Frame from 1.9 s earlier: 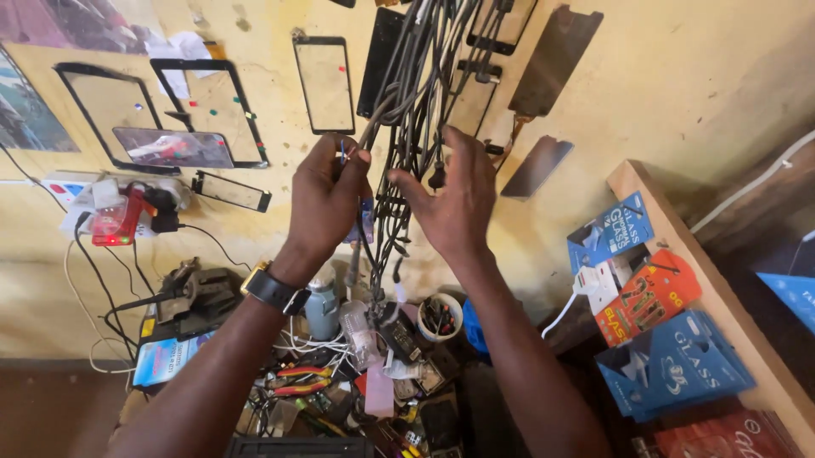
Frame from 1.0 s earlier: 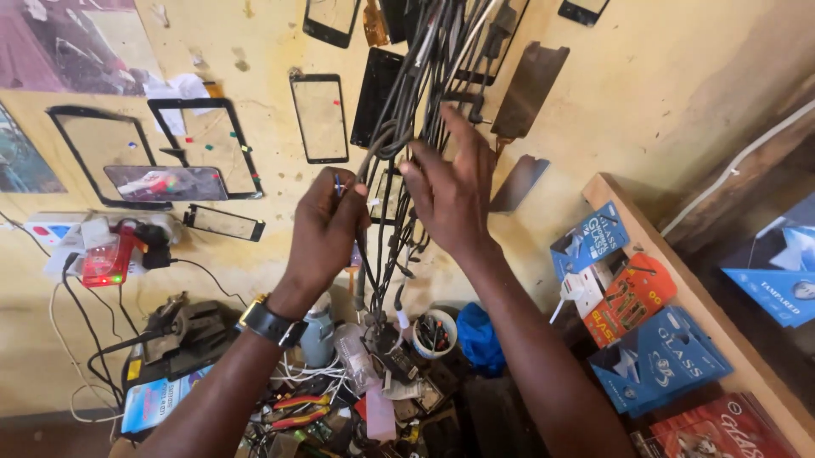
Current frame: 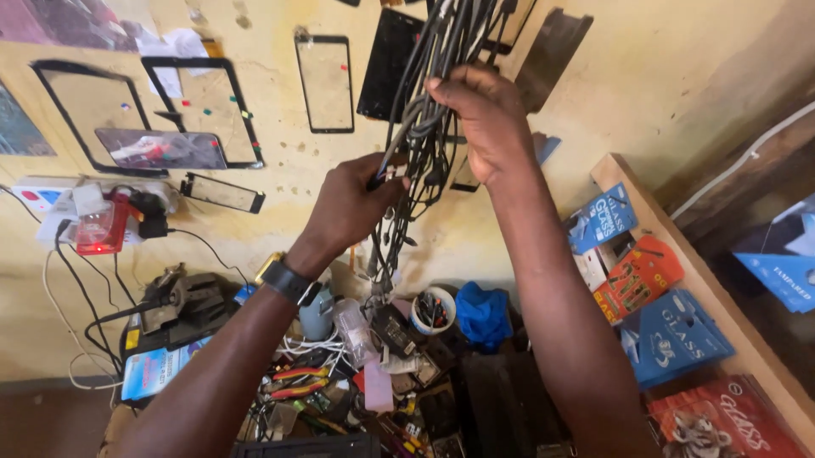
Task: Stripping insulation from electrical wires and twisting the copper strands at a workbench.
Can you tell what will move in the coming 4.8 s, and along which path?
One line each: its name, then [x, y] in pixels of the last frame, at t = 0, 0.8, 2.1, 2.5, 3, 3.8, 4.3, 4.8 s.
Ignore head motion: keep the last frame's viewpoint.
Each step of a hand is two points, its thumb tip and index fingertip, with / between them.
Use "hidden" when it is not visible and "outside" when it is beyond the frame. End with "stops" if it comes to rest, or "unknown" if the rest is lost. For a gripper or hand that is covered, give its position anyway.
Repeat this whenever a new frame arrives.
grey power cord with three-pin plug: [397, 140] [398, 155] [394, 157] [399, 153] [442, 207] [467, 257] [475, 275] [493, 282]
bundle of black and grey cables: [437, 89] [433, 132] [433, 132] [446, 122] [454, 124] [435, 152] stops
short piece of black insulated wire: [373, 181] [387, 178] [390, 179] [382, 184] [348, 219] hidden hidden hidden
left hand: [403, 182]/[407, 167] [413, 193]/[410, 199] [415, 183]/[417, 187] [401, 185]/[411, 176] [370, 215]/[371, 220] [436, 367]/[426, 375] [381, 347]/[443, 387] [385, 358]/[445, 399]
right hand: [428, 85]/[437, 93] [413, 248]/[408, 223] [398, 272]/[387, 262] [391, 236]/[385, 230] [433, 276]/[428, 270] [435, 302]/[428, 299] [452, 312]/[446, 309] [472, 321]/[454, 319]

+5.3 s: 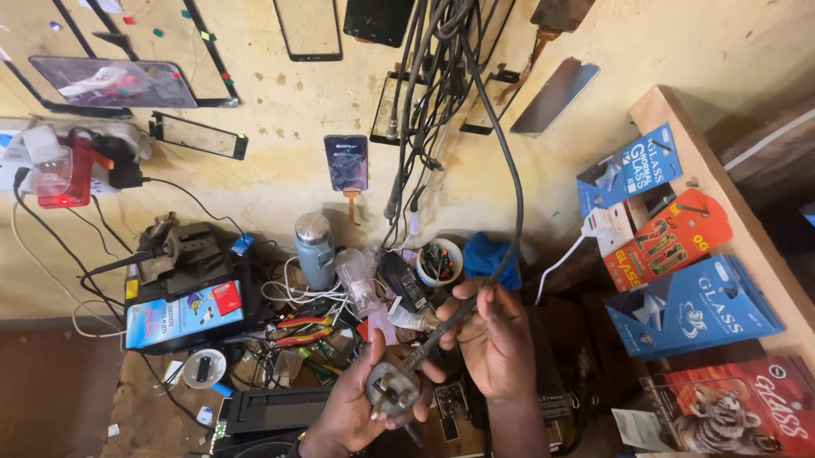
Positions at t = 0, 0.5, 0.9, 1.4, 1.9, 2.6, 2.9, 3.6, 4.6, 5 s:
grey power cord with three-pin plug: [512, 249] [499, 255] [494, 252] [490, 255] [484, 256] [467, 239] [469, 239] hidden hidden hidden
short piece of black insulated wire: hidden hidden [371, 374] [373, 371] [382, 372] [388, 372] hidden hidden [339, 417] [333, 452]
left hand: [377, 332]/[441, 380] [404, 357]/[443, 383] [408, 352]/[442, 379] [406, 351]/[439, 381] [416, 349]/[441, 376] [420, 359]/[426, 367] [381, 343]/[383, 328] [353, 379]/[343, 372] [346, 417]/[337, 416] [346, 454]/[346, 451]
right hand: [485, 295]/[458, 294] [478, 302]/[454, 305] [475, 304]/[451, 303] [475, 304]/[450, 304] [454, 321]/[439, 324] [433, 335]/[422, 337] [441, 312]/[435, 313] [349, 377]/[346, 374] [341, 416]/[336, 419] [338, 444]/[336, 445]

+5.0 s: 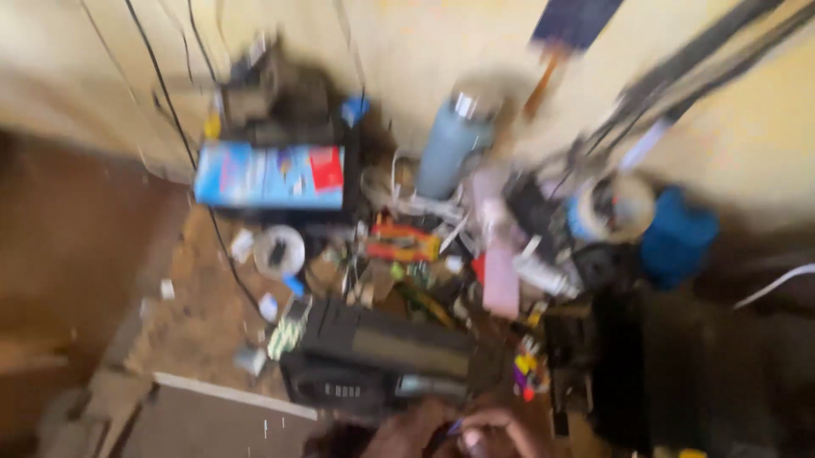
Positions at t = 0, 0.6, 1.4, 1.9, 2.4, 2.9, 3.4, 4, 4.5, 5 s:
short piece of black insulated wire: [451, 430] outside hidden hidden hidden outside outside outside outside outside
left hand: [462, 435]/[459, 428] outside unknown
right hand: [478, 434]/[463, 427] outside outside outside outside outside outside outside outside outside

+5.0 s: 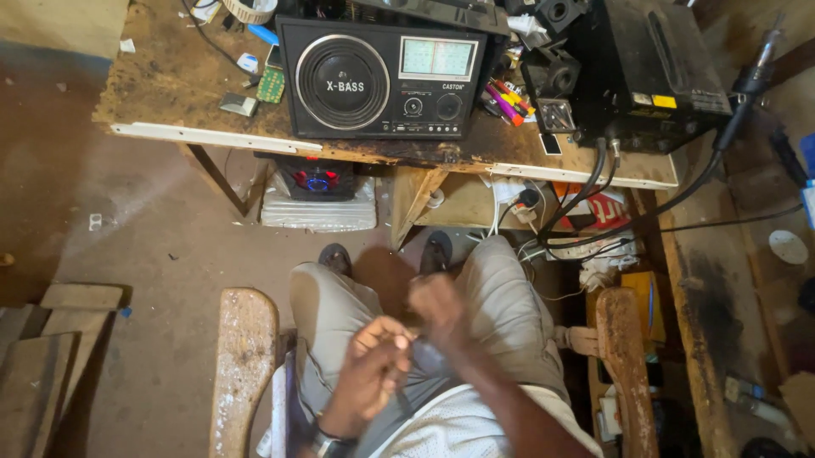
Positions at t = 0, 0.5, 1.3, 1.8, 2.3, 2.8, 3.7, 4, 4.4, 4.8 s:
short piece of black insulated wire: [401, 375] [379, 366] [375, 368] [375, 367] [373, 363] [374, 362] [389, 354] [383, 344] [385, 343] [392, 343]
small metal blade: [393, 317] [394, 317] [399, 314] [398, 314] [395, 313] [442, 269] [407, 298] [409, 297] [411, 295] [410, 302]
left hand: [407, 343]/[405, 341] [381, 318]/[385, 320] [385, 319]/[392, 319] [382, 318]/[389, 318] [379, 316]/[385, 319] [384, 314]/[390, 320] [396, 322]/[398, 327] [398, 328]/[402, 336] [397, 335]/[403, 333] [400, 338]/[405, 332]
right hand: [420, 296]/[417, 306] [400, 321]/[401, 324] [402, 322]/[401, 323] [399, 327]/[399, 324] [397, 324]/[397, 318] [441, 280]/[442, 264] [417, 310]/[408, 318] [460, 271]/[452, 271] [411, 324]/[404, 315] [417, 324]/[412, 327]

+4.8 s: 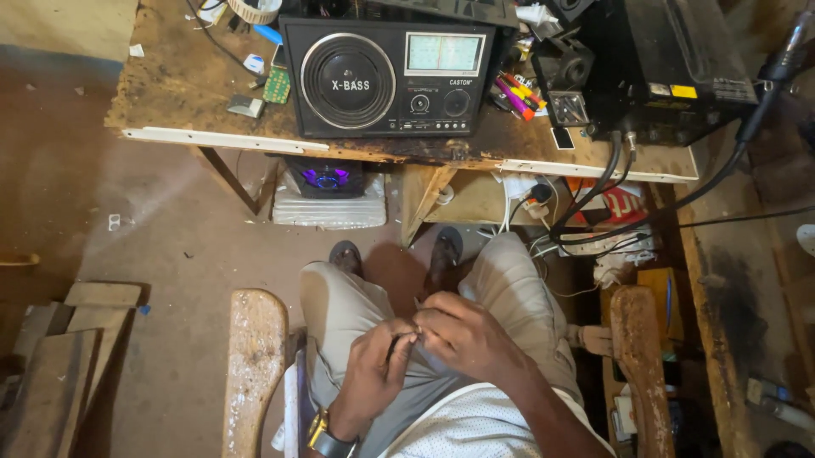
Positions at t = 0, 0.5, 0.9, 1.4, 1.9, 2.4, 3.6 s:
short piece of black insulated wire: [400, 343] [398, 345] [407, 343] [399, 340] [384, 336] [390, 340] [388, 345]
small metal blade: [418, 303] [437, 288] [419, 303] [417, 296] [413, 296] [408, 297] [462, 294]
left hand: [408, 339]/[413, 333] [410, 342]/[414, 335] [412, 338]/[416, 333] [406, 336]/[410, 329] [390, 328]/[390, 325] stops
right hand: [426, 325]/[420, 327] [440, 311]/[431, 309] [423, 327]/[419, 321] [415, 321]/[421, 321] [477, 267]/[469, 276] [408, 320]/[402, 311] [452, 279]/[444, 277]

